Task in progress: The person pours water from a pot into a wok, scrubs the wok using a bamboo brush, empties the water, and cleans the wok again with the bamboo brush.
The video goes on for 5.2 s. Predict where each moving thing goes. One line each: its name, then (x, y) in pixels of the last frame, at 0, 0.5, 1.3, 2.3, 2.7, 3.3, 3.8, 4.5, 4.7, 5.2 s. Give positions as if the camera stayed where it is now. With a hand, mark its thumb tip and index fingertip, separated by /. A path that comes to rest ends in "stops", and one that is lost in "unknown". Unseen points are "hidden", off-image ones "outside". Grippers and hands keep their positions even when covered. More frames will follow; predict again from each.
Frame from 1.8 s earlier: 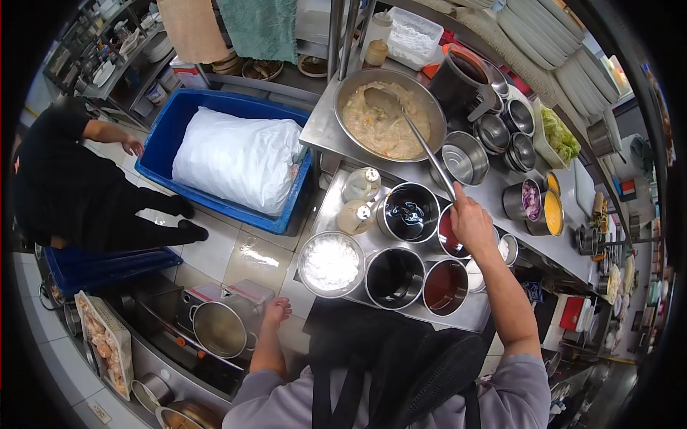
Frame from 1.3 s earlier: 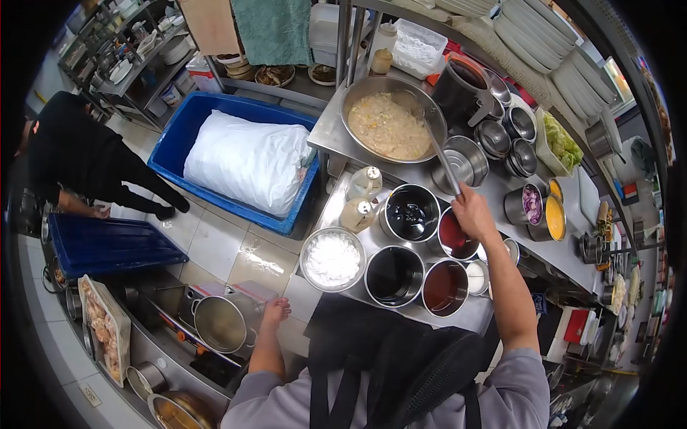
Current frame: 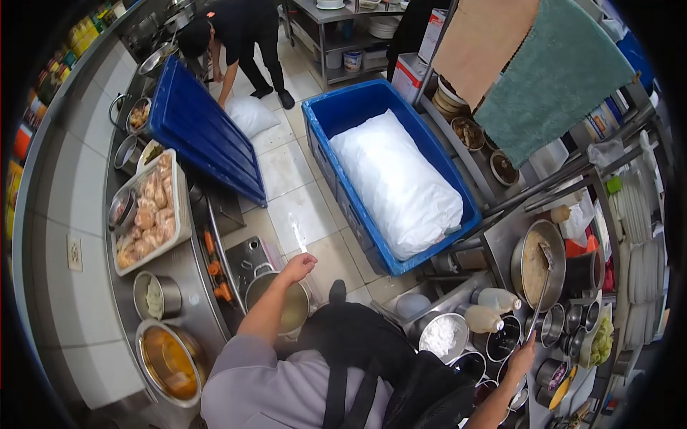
long steel ladle with wooden handle: (542, 292) (540, 248) (481, 126) hidden hidden hidden hidden hidden hidden hidden
steel bowl of minced meat: hidden hidden (467, 8) (467, 8) (467, 8) (470, 8) (471, 13) (471, 8) (471, 15) (471, 26)
square soya oil tin with red label: (434, 36) (434, 36) (434, 36) (434, 36) (434, 36) (434, 36) (434, 36) (457, 44) (455, 42) (433, 31)
left hand: (313, 265)/(315, 262) (327, 221)/(326, 221) (264, 138)/(263, 138) (335, 47)/(337, 48) (366, 31)/(367, 34) (467, 8)/(469, 14) (466, 9)/(470, 12) (462, 7)/(463, 7) (463, 14)/(464, 15) (465, 24)/(464, 24)
right hand: (518, 349)/(537, 331) (536, 278)/(545, 269) (410, 37)/(411, 33) (422, 12)/(425, 15) (462, 10)/(471, 27) (459, 15)/(465, 23) (464, 19)/(471, 23) (457, 15)/(455, 18) (457, 13)/(455, 16) (440, 1)/(437, 1)

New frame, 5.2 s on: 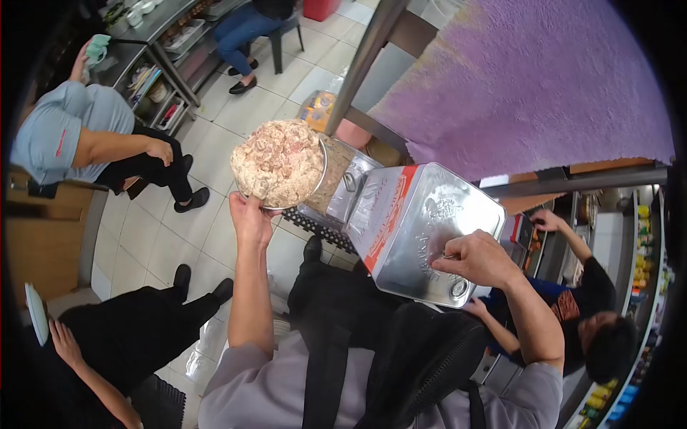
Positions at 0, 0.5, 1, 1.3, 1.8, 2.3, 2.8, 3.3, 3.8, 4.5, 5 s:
steel bowl of minced meat: (279, 164) (306, 170) (342, 190) (354, 194) (352, 184) (359, 186) stops
square soya oil tin with red label: (424, 233) (405, 265) (406, 277) (407, 294) (403, 334) (381, 320) (382, 323) (392, 335) (411, 341) (446, 338) (482, 318)
left hand: (260, 189)/(247, 193) (284, 184)/(274, 182) (318, 200)/(313, 192) (329, 204)/(325, 196) (336, 203)/(328, 194) (337, 240)/(342, 232) (439, 254)/(445, 249) (443, 274)/(446, 270) (392, 277)/(391, 273) (461, 279)/(456, 274) (461, 276)/(455, 273)
right hand: (439, 264)/(455, 265) (408, 305)/(420, 311) (420, 312)/(426, 317) (414, 341)/(418, 348) (406, 365)/(407, 369) (382, 337)/(380, 339) (384, 330)/(381, 331) (396, 343)/(394, 339) (419, 348)/(415, 347) (456, 345)/(452, 343) (491, 325)/(488, 325)

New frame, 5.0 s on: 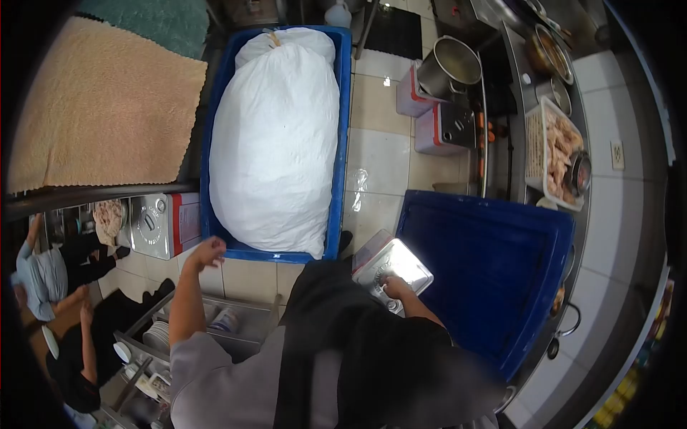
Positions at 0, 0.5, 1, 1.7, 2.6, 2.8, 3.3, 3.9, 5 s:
square soya oil tin with red label: (391, 270) (409, 196) (407, 118) (398, 32) outside outside outside outside outside
left hand: (225, 250)/(223, 247) (249, 225)/(246, 223) (285, 232)/(286, 233) (310, 114)/(308, 115) (332, 38)/(334, 43) (326, 15)/(325, 19) (403, 7)/(401, 15) outside outside
right hand: (383, 287)/(383, 287) (410, 213)/(408, 213) (414, 130)/(412, 134) (403, 40)/(399, 42) (422, 0)/(421, 2) outside outside outside outside

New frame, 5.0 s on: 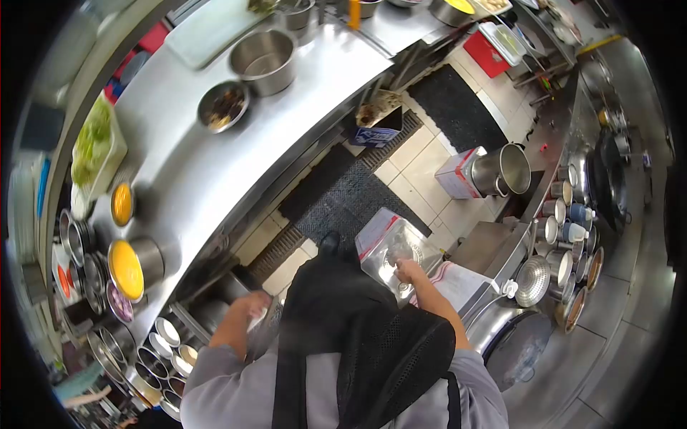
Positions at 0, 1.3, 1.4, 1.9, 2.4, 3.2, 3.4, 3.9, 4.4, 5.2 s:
square soya oil tin with red label: (396, 250) (434, 120) (428, 118) (402, 106) stops
left hand: (265, 304)/(268, 305) (412, 216)/(410, 217) (427, 223)/(424, 226) (421, 202)/(418, 207) (401, 142)/(397, 143) (459, 75)/(456, 80) (456, 71)/(453, 74) (491, 49)/(489, 50) (565, 69)/(565, 71) (610, 143)/(609, 147)
right hand: (393, 271)/(396, 267) (448, 109)/(444, 111) (439, 106)/(437, 108) (419, 90)/(413, 85) (481, 105)/(481, 106) (523, 105)/(521, 106) (531, 102)/(528, 103) (552, 110)/(549, 112) (577, 100)/(574, 101) (613, 148)/(613, 148)

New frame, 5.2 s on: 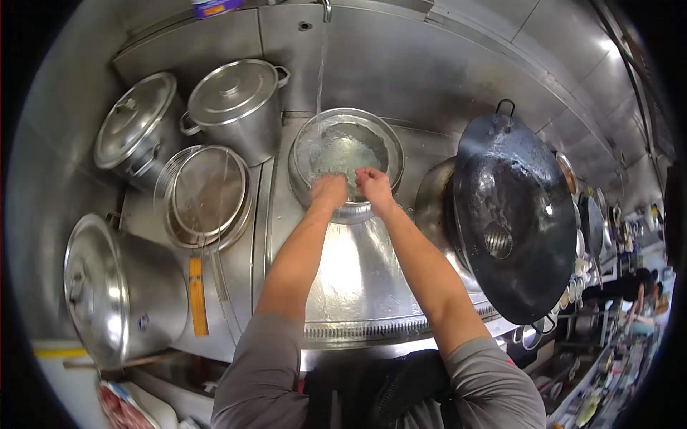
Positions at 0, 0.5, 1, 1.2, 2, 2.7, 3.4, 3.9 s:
left hand: (340, 187)/(344, 181) (359, 170)/(352, 171) (353, 160)/(365, 167) (344, 159)/(349, 167) (374, 214)/(373, 205) (319, 44)/(291, 30) (308, 136)/(290, 128) (295, 155)/(294, 148)
right hand: (359, 174)/(355, 174) (370, 156)/(364, 154) (355, 174)/(359, 170) (347, 187)/(350, 183) (428, 328)/(428, 323) (407, 340)/(406, 338) (398, 153)/(409, 146) (400, 157)/(404, 157)

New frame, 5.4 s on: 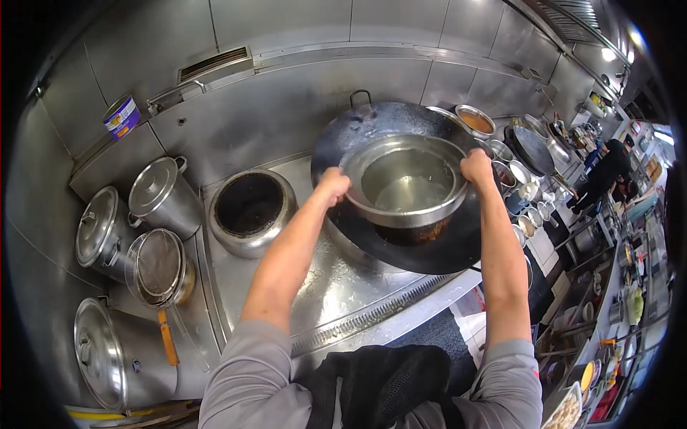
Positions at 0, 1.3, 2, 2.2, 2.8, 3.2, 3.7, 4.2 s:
wide-rimmed steel water pot: (406, 184) (437, 189) (255, 158) (237, 177) (239, 189) (247, 204) stops
left hand: (348, 184)/(350, 180) (382, 204)/(385, 205) (196, 170)/(194, 165) (189, 191)/(183, 190) (201, 206)/(196, 205) (212, 215)/(207, 214) (196, 228)/(195, 232) (469, 296)/(468, 292)
right hand: (465, 161)/(468, 158) (480, 144)/(484, 140) (312, 126)/(319, 123) (284, 155)/(286, 151) (274, 169)/(278, 166) (282, 188)/(287, 186) (329, 301)/(331, 300) (478, 331)/(478, 335)

